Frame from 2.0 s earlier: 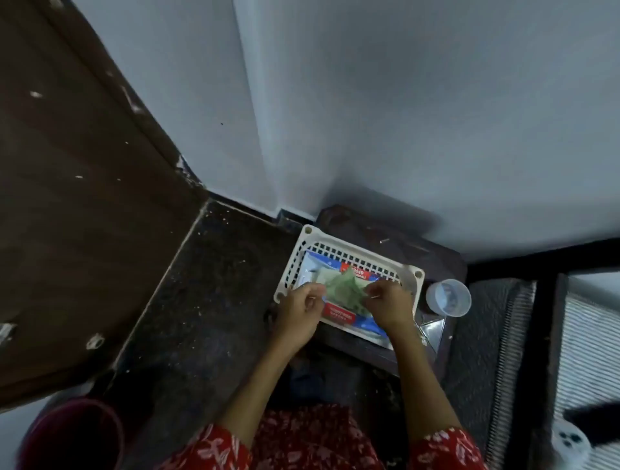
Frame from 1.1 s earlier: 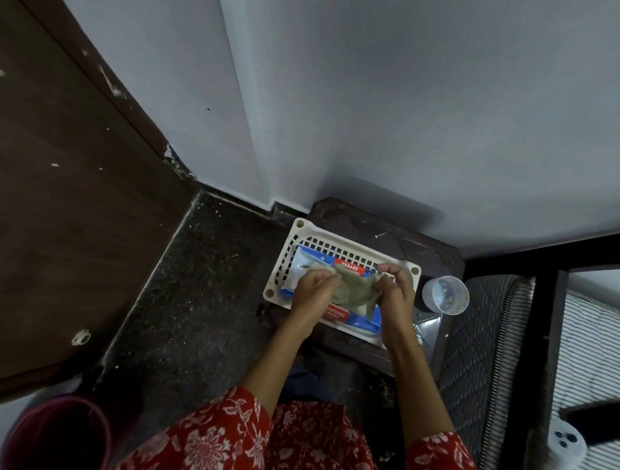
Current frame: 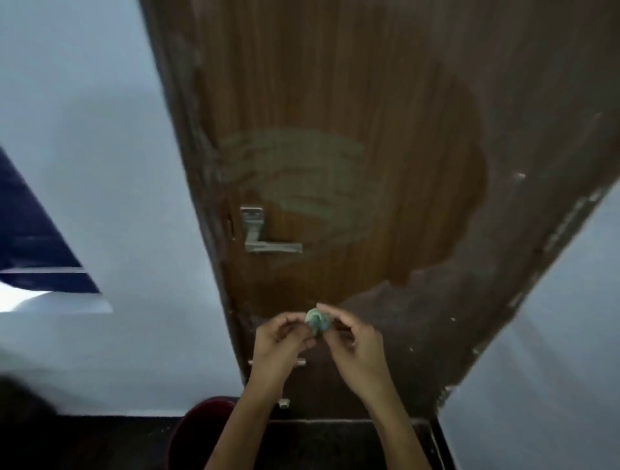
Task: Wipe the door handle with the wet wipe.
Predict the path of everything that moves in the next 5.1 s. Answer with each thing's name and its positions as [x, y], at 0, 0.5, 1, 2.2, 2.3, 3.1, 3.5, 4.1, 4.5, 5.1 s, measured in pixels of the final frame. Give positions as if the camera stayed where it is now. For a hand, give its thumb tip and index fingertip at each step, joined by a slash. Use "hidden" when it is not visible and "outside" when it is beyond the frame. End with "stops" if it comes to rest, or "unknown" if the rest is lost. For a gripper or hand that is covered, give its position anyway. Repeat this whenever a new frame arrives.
green wet wipe: [317, 321] [280, 254] [286, 248] [255, 245] [270, 252] [293, 245] [279, 254] [242, 231] [244, 235] [243, 240]
left hand: [310, 325]/[316, 321] [216, 248]/[253, 259] [217, 238]/[258, 248] [229, 248]/[260, 254] [228, 249]/[258, 255] [225, 247]/[257, 257] [223, 249]/[253, 255] [226, 251]/[250, 253] stops
right hand: [320, 328]/[315, 305] [286, 257]/[291, 248] [288, 253]/[294, 244] [253, 255]/[256, 246] [273, 259]/[275, 250] [291, 251]/[297, 238] [280, 254]/[285, 250] [238, 240]/[239, 235] [240, 242]/[238, 239] [239, 246]/[237, 244]

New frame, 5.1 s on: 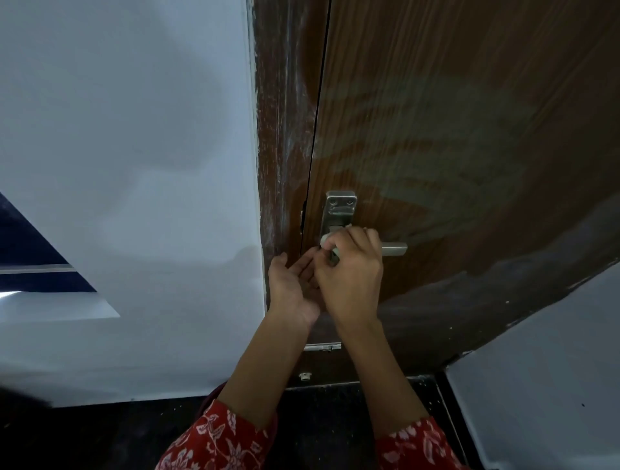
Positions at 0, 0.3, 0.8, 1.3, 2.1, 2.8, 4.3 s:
green wet wipe: [330, 241] [328, 234] [333, 238] [344, 251] [328, 257] [322, 222] [332, 205]
left hand: [287, 250]/[322, 250] [283, 250]/[317, 248] [285, 255]/[319, 253] [267, 255]/[300, 248] [270, 245]/[304, 243] [283, 244]/[323, 248] [261, 250]/[295, 247]
right hand: [322, 249]/[324, 248] [323, 243]/[324, 240] [329, 252]/[328, 245] [350, 258]/[348, 248] [338, 253]/[335, 243] [327, 227]/[323, 217] [339, 206]/[338, 195]

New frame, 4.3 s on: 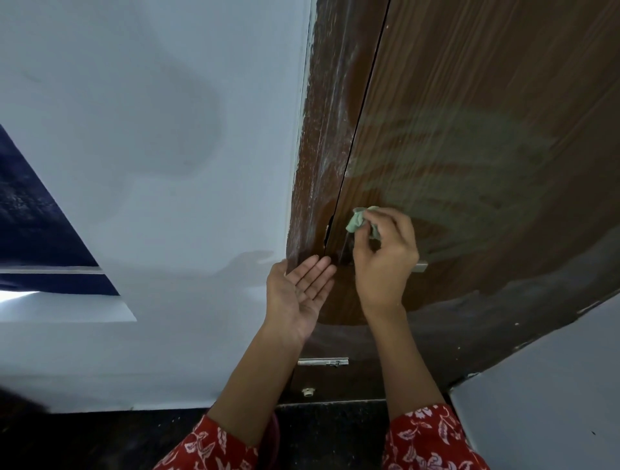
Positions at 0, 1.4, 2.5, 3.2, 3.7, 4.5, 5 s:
green wet wipe: [359, 221] [342, 250] [348, 260] [314, 273] [359, 239] [361, 260] [367, 260]
left hand: [287, 261]/[319, 260] [269, 262]/[300, 258] [258, 255]/[291, 253] [264, 253]/[296, 252] [298, 252]/[327, 255] [313, 252]/[344, 259] [305, 253]/[338, 259]
right hand: [367, 222]/[366, 212] [302, 284]/[328, 248] [354, 268]/[364, 263] [317, 283]/[323, 274] [367, 235]/[374, 235] [353, 275]/[356, 261] [365, 275]/[365, 257]

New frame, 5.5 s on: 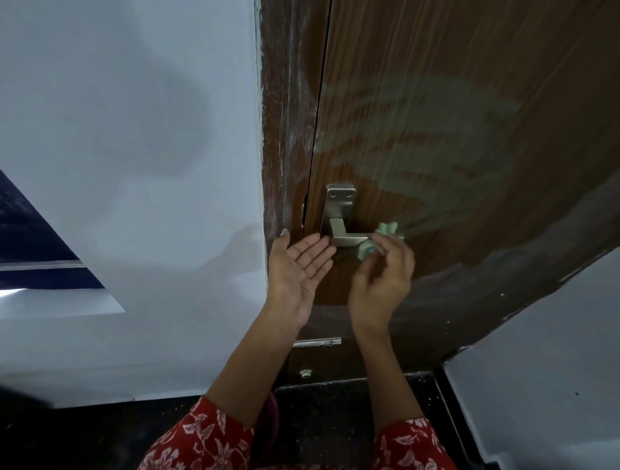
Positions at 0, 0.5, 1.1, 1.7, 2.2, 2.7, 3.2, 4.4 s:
green wet wipe: [378, 238] [350, 253] [326, 238] [349, 197] [338, 210] [325, 187] [327, 193] [371, 238]
left hand: [286, 234]/[318, 239] [267, 236]/[300, 239] [262, 231]/[296, 232] [268, 221]/[303, 224] [277, 227]/[312, 231] [278, 225]/[311, 229] [279, 225]/[314, 229] [290, 227]/[320, 231]
right hand: [372, 251]/[377, 232] [351, 251]/[350, 241] [332, 248]/[342, 240] [350, 208]/[355, 196] [344, 217]/[341, 206] [328, 189]/[329, 185] [333, 200]/[332, 190] [372, 242]/[379, 226]

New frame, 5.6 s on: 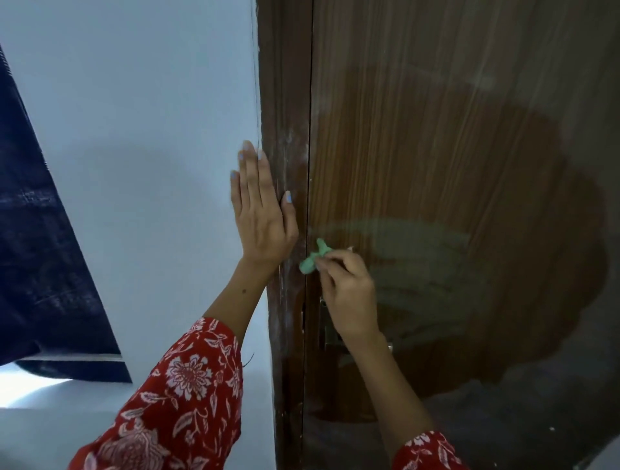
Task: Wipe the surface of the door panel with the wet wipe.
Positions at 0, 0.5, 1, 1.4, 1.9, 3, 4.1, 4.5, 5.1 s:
green wet wipe: [315, 257] [346, 243] [336, 259] [347, 254] [356, 249] [406, 217] [444, 226] [404, 235] [408, 248]
left hand: [283, 188]/[259, 152] [276, 188]/[261, 153] [277, 191]/[260, 154] [278, 191]/[259, 154] [278, 191]/[258, 153] [279, 190]/[258, 157] [279, 197]/[261, 164] stops
right hand: [322, 269]/[321, 257] [343, 256]/[343, 245] [333, 273]/[335, 264] [348, 260]/[347, 256] [360, 258]/[359, 247] [403, 235]/[409, 220] [424, 250]/[438, 232] [400, 266]/[407, 238] [399, 279]/[410, 251]

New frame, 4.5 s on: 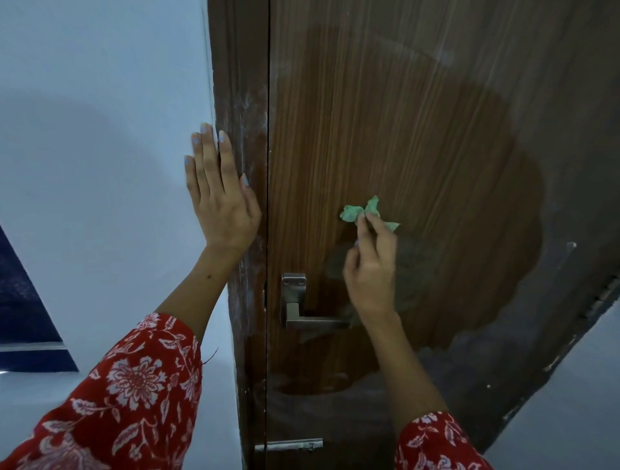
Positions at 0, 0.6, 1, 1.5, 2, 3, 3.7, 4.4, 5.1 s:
green wet wipe: [365, 212] [369, 225] [389, 233] [338, 255] [372, 244] [353, 259] [396, 249] [441, 262] [424, 274]
left hand: [236, 170]/[215, 134] [236, 170]/[215, 133] [236, 172]/[215, 135] [236, 173]/[216, 137] [236, 175]/[217, 138] [234, 175]/[216, 140] [232, 191]/[216, 159] stops
right hand: [361, 243]/[368, 215] [360, 255]/[371, 228] [376, 261]/[391, 234] [347, 269]/[344, 257] [367, 260]/[371, 246] [354, 275]/[353, 264] [395, 262]/[399, 251] [440, 267]/[448, 259] [421, 283]/[427, 273]

